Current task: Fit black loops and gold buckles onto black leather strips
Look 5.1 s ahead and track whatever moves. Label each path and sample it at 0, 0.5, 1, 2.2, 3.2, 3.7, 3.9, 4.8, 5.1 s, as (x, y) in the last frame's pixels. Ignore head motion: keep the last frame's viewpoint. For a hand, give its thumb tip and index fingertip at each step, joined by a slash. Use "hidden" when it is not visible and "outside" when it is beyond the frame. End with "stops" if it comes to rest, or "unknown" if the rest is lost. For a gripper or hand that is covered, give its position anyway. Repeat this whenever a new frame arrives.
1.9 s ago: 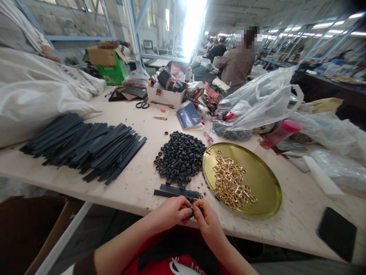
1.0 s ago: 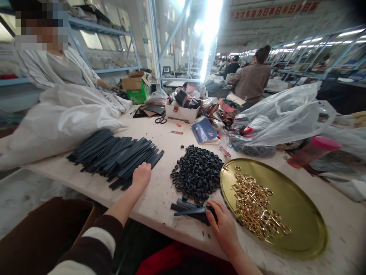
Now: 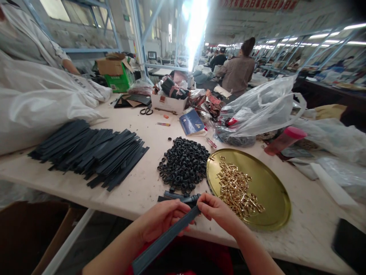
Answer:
black leather strip: (167, 238) (178, 226) (181, 217) (193, 199) (180, 206) (189, 204) (190, 206) (199, 209) (196, 206)
gold buckle: hidden hidden hidden hidden (198, 196) (197, 195) (194, 199) (198, 207) (196, 205)
left hand: (187, 209)/(191, 215) (191, 204)/(194, 203) (192, 199)/(195, 205) (194, 195)/(194, 195) (195, 193)/(193, 198) (193, 204)/(195, 210) (195, 206)/(196, 209) (201, 210)/(200, 221) (199, 209)/(196, 219)
right hand: (196, 204)/(199, 210) (199, 178)/(199, 179) (201, 188)/(198, 184) (200, 197)/(199, 181) (193, 199)/(196, 201) (200, 193)/(195, 190) (196, 201)/(194, 197) (210, 203)/(207, 207) (202, 210)/(202, 210)

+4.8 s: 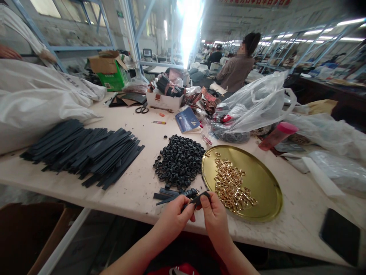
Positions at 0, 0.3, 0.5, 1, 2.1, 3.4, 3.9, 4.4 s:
black leather strip: (192, 203) (190, 201) (192, 203) (191, 197) (187, 197) (185, 205) (187, 210) (189, 208)
small black loop: hidden hidden hidden hidden (191, 195) (198, 202) hidden hidden
left hand: (194, 204)/(193, 215) (192, 203)/(189, 213) (194, 209)/(187, 215) (189, 201)/(183, 207) (187, 198)/(184, 206) (189, 209)/(192, 210) (191, 213)/(188, 206) (187, 214)/(188, 213)
right hand: (203, 197)/(199, 202) (195, 204)/(195, 204) (193, 205)/(196, 207) (189, 197)/(191, 201) (193, 191)/(193, 191) (194, 200)/(199, 203) (191, 211)/(195, 214) (191, 203)/(195, 201)

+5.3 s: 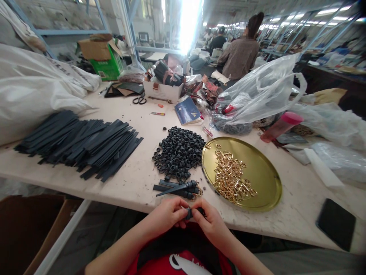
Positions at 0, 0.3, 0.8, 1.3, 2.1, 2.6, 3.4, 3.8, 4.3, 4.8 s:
black leather strip: (189, 213) (187, 209) (189, 203) (172, 207) (187, 208) stops
black leather strip: hidden hidden hidden hidden (133, 157) (168, 217) (183, 193) (189, 191) (180, 191) (176, 194)
left hand: (187, 213)/(190, 215) (187, 214)/(185, 223) (188, 207)/(186, 216) (156, 170)/(155, 171) (136, 160)/(135, 161) (183, 198)/(177, 196) (184, 196)/(184, 205) (190, 190)/(192, 186) (189, 182)/(185, 188) (192, 181)/(189, 186)
right hand: (195, 211)/(193, 213) (193, 211)/(191, 213) (194, 203)/(192, 204) (188, 203)/(189, 195) (189, 174)/(190, 176) (197, 173)/(198, 179) (199, 184)/(199, 181) (196, 187)/(195, 182) (218, 167)/(216, 169) (193, 186)/(194, 188)

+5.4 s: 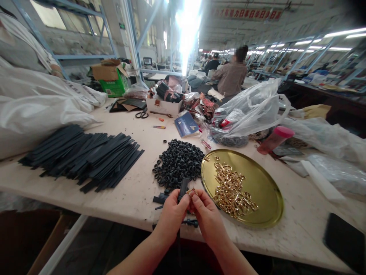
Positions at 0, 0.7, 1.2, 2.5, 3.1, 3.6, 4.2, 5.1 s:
black leather strip: (180, 205) (183, 199) (190, 201) (188, 200) (190, 201) (191, 203) (182, 192) (181, 194)
gold buckle: (191, 193) (196, 184) (199, 192) (189, 198) (190, 200) (191, 204) hidden hidden
left hand: (191, 194)/(190, 199) (189, 189)/(189, 201) (193, 201)/(191, 212) (191, 201)/(189, 209) (190, 203)/(190, 211) (193, 207)/(188, 215) (185, 191)/(184, 195) (185, 194)/(184, 199)
right hand: (193, 198)/(191, 198) (199, 187)/(197, 190) (198, 194)/(195, 193) (197, 195)/(194, 200) (196, 197)/(194, 199) (193, 204)/(195, 204) (195, 179)/(196, 181) (195, 182)/(198, 183)

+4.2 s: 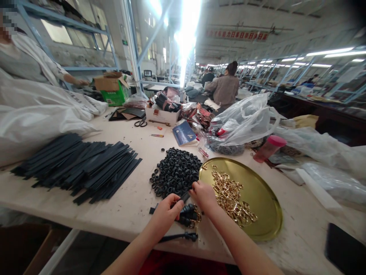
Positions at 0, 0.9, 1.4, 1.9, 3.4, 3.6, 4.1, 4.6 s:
black leather strip: (179, 202) (178, 204) (178, 200) (182, 211) (188, 219) (189, 229) (186, 239) (180, 225)
small black loop: hidden hidden (193, 190) (188, 208) (189, 218) hidden hidden hidden
left hand: (183, 201)/(182, 206) (182, 204)/(181, 209) (181, 200)/(181, 205) (186, 213)/(185, 221) (190, 224)/(189, 221) (189, 235)/(191, 230) (186, 249)/(189, 228) (174, 239)/(177, 212)
right hand: (192, 189)/(194, 190) (193, 192)/(196, 192) (193, 191)/(194, 196) (190, 209)/(190, 206) (192, 218)/(191, 218) (192, 228)/(190, 230) (192, 236)/(188, 239) (193, 221)/(192, 215)

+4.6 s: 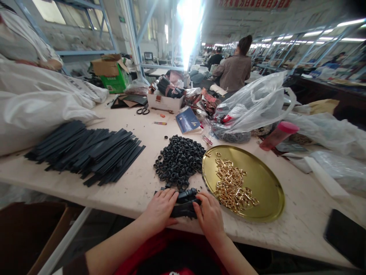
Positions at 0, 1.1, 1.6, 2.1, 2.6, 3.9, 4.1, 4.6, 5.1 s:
black leather strip: hidden hidden hidden (132, 154) (170, 177) (159, 232) (170, 219) (186, 204) (184, 198)

